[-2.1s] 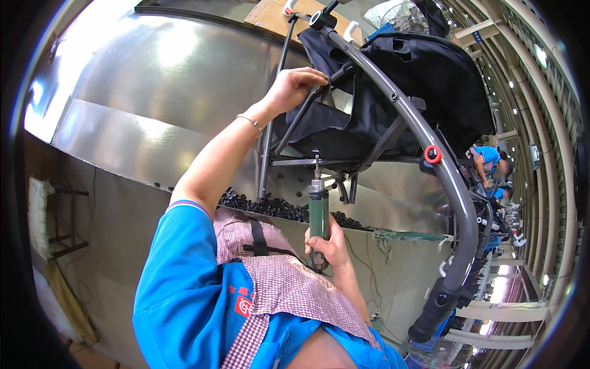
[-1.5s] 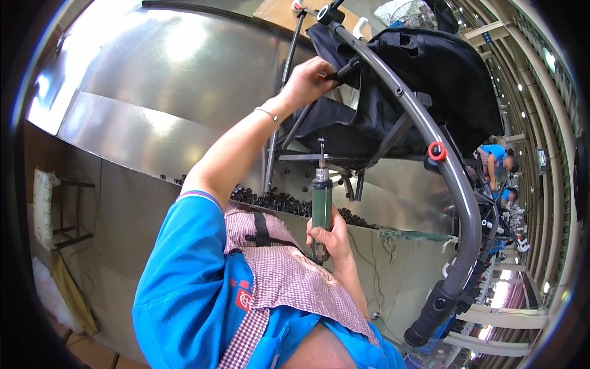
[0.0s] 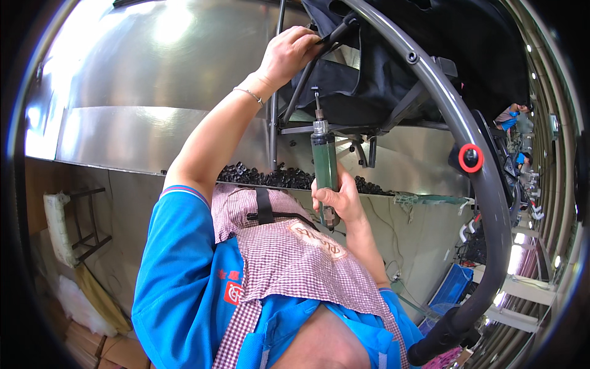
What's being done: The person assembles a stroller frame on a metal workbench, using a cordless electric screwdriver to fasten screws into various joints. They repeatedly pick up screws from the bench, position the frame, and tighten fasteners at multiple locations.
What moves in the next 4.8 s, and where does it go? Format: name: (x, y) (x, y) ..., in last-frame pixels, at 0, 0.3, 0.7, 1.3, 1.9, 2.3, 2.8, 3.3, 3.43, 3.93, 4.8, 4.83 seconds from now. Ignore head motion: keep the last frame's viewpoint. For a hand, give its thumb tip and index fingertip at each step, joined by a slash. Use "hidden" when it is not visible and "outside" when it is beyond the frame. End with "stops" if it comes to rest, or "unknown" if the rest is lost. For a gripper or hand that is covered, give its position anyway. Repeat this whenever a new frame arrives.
green electric screwdriver: (324, 162) (334, 148) (339, 134) (335, 128) (340, 126) (332, 98) (343, 186) (351, 209) (351, 203) (360, 195) (389, 192) (393, 189)
black stroller with gray frame: (406, 69) (410, 70) (405, 69) (403, 69) (408, 73) (395, 55) (326, 75) (330, 57) (330, 57) (330, 57) (368, 37) (367, 32)
screw with black cap: (314, 89) (330, 72) (335, 53) (327, 45) (332, 43) hidden hidden hidden hidden hidden hidden hidden
screw with black cap: hidden hidden hidden hidden hidden hidden hidden hidden hidden (335, 127) (395, 131) (400, 129)
left hand: (319, 46)/(317, 39) (324, 48)/(327, 40) (331, 47)/(335, 33) (322, 52)/(330, 33) (328, 49)/(334, 36) (329, 22)/(330, 17) (254, 39)/(258, 35) (287, 144)/(285, 140) (288, 141)/(284, 137) (330, 120)/(336, 124) (396, 119)/(396, 125) (401, 111)/(401, 117)
right hand: (318, 194)/(317, 168) (328, 178)/(325, 155) (337, 157)/(329, 137) (342, 131)/(327, 126) (369, 124)/(323, 115) (355, 88)/(323, 108) (360, 197)/(329, 176) (355, 215)/(342, 202) (351, 214)/(344, 202) (359, 226)/(350, 189) (379, 220)/(383, 185) (384, 217)/(387, 183)

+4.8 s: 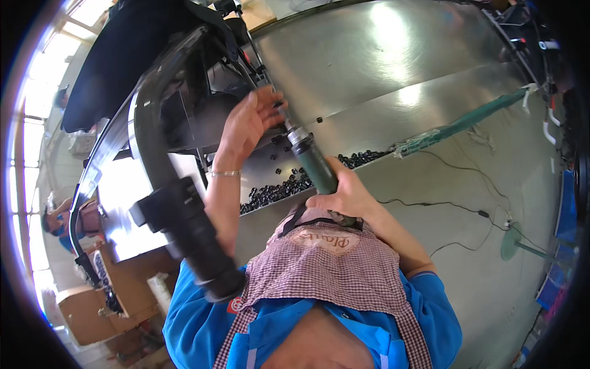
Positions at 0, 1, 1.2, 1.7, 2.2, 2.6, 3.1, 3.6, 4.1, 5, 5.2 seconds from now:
green electric screwdriver: (316, 167) (394, 136) (390, 136) (377, 139) (389, 133) (390, 134) (382, 139) (373, 145) (352, 144) (325, 122) (285, 100)
screw with black cap: (278, 105) (372, 77) (366, 79) (351, 81) (364, 76) (364, 79) (355, 81) (346, 86) (326, 76) (280, 57) (234, 45)
left hand: (252, 96)/(271, 93) (261, 39)/(254, 34) (233, 43)/(223, 45) outside (284, 4)/outside (222, 36)/(213, 40) (225, 50)/(221, 50) (205, 51)/(201, 56) (225, 42)/(216, 43) (234, 42)/(230, 42) (224, 41)/(220, 43)
right hand: (308, 207)/(314, 163) (392, 153)/(388, 141) (389, 152)/(385, 141) (376, 155)/(373, 143) (391, 149)/(387, 142) (392, 147)/(388, 143) (384, 155)/(378, 146) (372, 158)/(370, 150) (356, 160)/(358, 150) (317, 144)/(328, 126) (281, 128)/(295, 115)

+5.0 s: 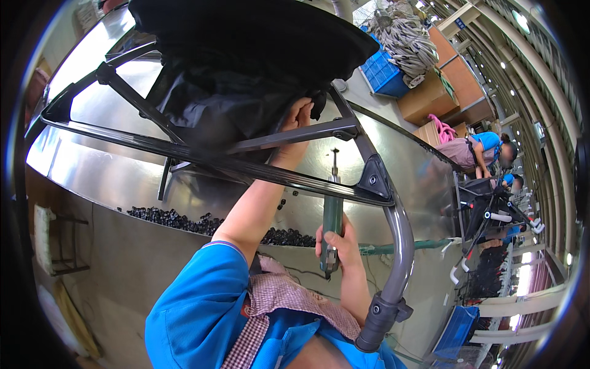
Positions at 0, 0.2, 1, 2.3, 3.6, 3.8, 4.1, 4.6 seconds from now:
green electric screwdriver: (332, 218) (326, 190) (318, 173) (309, 239) (317, 247) (320, 232) (336, 240) (339, 243)
black stroller with gray frame: (235, 101) (230, 96) (230, 97) (231, 121) (232, 121) (246, 105) (220, 100) (221, 109)
screw with black cap: (335, 150) (323, 118) (313, 100) hidden hidden hidden hidden hidden
screw with black cap: hidden hidden hidden hidden (293, 179) (306, 158) (343, 179) (336, 186)
left hand: (313, 105)/(310, 102) (310, 99)/(306, 97) (309, 101)/(308, 95) (243, 214)/(242, 212) (295, 175)/(299, 178) (304, 153)/(311, 156) (294, 134)/(292, 126) (302, 122)/(292, 116)
right hand: (326, 233)/(326, 218) (318, 213)/(318, 201) (321, 176)/(306, 163) (312, 248)/(301, 232) (319, 266)/(304, 244) (314, 256)/(309, 227) (332, 259)/(324, 231) (338, 261)/(328, 238)

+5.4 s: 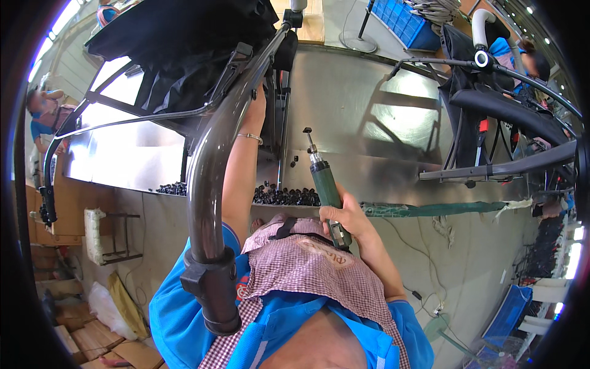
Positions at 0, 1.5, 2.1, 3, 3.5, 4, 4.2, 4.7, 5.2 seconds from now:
green electric screwdriver: (328, 195) (293, 139) (284, 136) (307, 148) (228, 123) (204, 44) (224, 62) (255, 86) (182, 89)
black stroller with gray frame: (189, 78) (190, 85) (193, 77) (187, 80) (153, 130) (133, 140) (117, 143) (103, 121) (98, 93)
screw with black cap: (307, 130) (267, 76) hidden hidden hidden hidden hidden hidden hidden
left hand: (260, 74)/(254, 74) (260, 79)/(256, 74) (258, 76)/(258, 71) (244, 149)/(249, 141) (45, 168)/(51, 147) (58, 205)/(54, 190) (68, 215)/(63, 201) (142, 230)/(133, 220) (137, 143)/(135, 147)
right hand: (319, 209)/(318, 187) (280, 148)/(285, 138) (277, 120)/(278, 135) (330, 133)/(289, 146) (229, 63)/(182, 78) (153, 33)/(208, 44) (191, 95)/(246, 69) (266, 103)/(251, 87) (186, 97)/(181, 84)

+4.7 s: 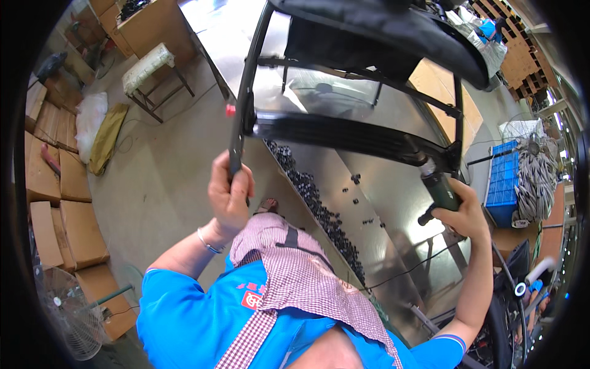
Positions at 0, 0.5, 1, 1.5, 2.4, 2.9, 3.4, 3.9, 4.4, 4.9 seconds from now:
green electric screwdriver: (441, 191) (378, 92) (363, 168) (354, 212) (328, 280) (324, 299) (348, 279) (346, 265) (354, 266) (365, 342)
black stroller with gray frame: (355, 60) outside hidden hidden outside stops
black stroller with gray frame: (498, 323) (498, 323) (498, 323) (498, 323) (498, 323) (498, 323) (498, 323) (498, 323) (498, 323) (491, 336)
screw with black cap: hidden hidden hidden hidden (384, 216) (381, 213) (393, 230) (398, 231) (407, 239) (407, 341)
left hand: (239, 169)/(240, 150) (279, 64)/(274, 64) (265, 38)/(263, 41) (274, 132)/(276, 130) (344, 250)/(365, 247) (374, 217)/(377, 212) (395, 225)/(389, 227) (403, 227)/(399, 230) (414, 239)/(404, 242) (486, 300)/(502, 290)
right hand: (435, 212)/(436, 184) (375, 104)/(380, 88) (368, 163)/(360, 169) (367, 209)/(353, 207) (330, 282)/(323, 278) (324, 299)/(321, 294) (330, 275)/(353, 277) (320, 260)/(354, 260) (340, 278)/(352, 256) (359, 345)/(368, 334)

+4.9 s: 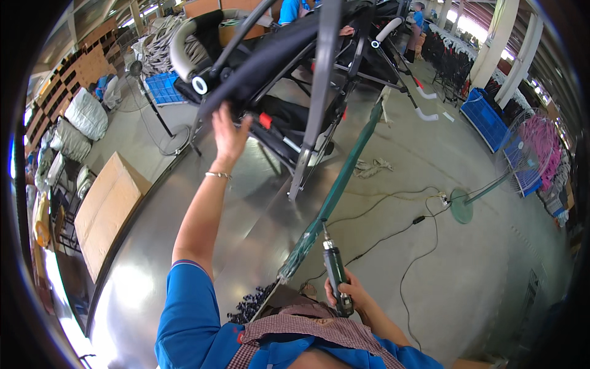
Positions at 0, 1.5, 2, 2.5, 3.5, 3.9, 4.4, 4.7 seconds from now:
green electric screwdriver: (336, 274) (355, 148) (258, 180) (274, 213) (207, 311) (183, 335) (161, 321) (163, 319)
black stroller with gray frame: (286, 88) (194, 174) (105, 324) (121, 253) (138, 248) (133, 249) (125, 261) (120, 270)
screw with black cap: (324, 220) hidden hidden (316, 125) (144, 264) (122, 304) (108, 291) (108, 287)
left hand: (249, 121)/(230, 104) (202, 234)/(203, 248) (135, 300)/(139, 311) (103, 253)/(108, 248) (109, 245)/(107, 238) (111, 250)/(102, 235) (118, 244)/(110, 238) (102, 245)/(102, 242)
right hand: (338, 289)/(328, 269) (362, 135)/(347, 130) (260, 169)/(256, 165) (263, 218)/(274, 187) (208, 320)/(200, 301) (181, 349)/(177, 322) (152, 338)/(155, 307) (154, 337)/(154, 304)

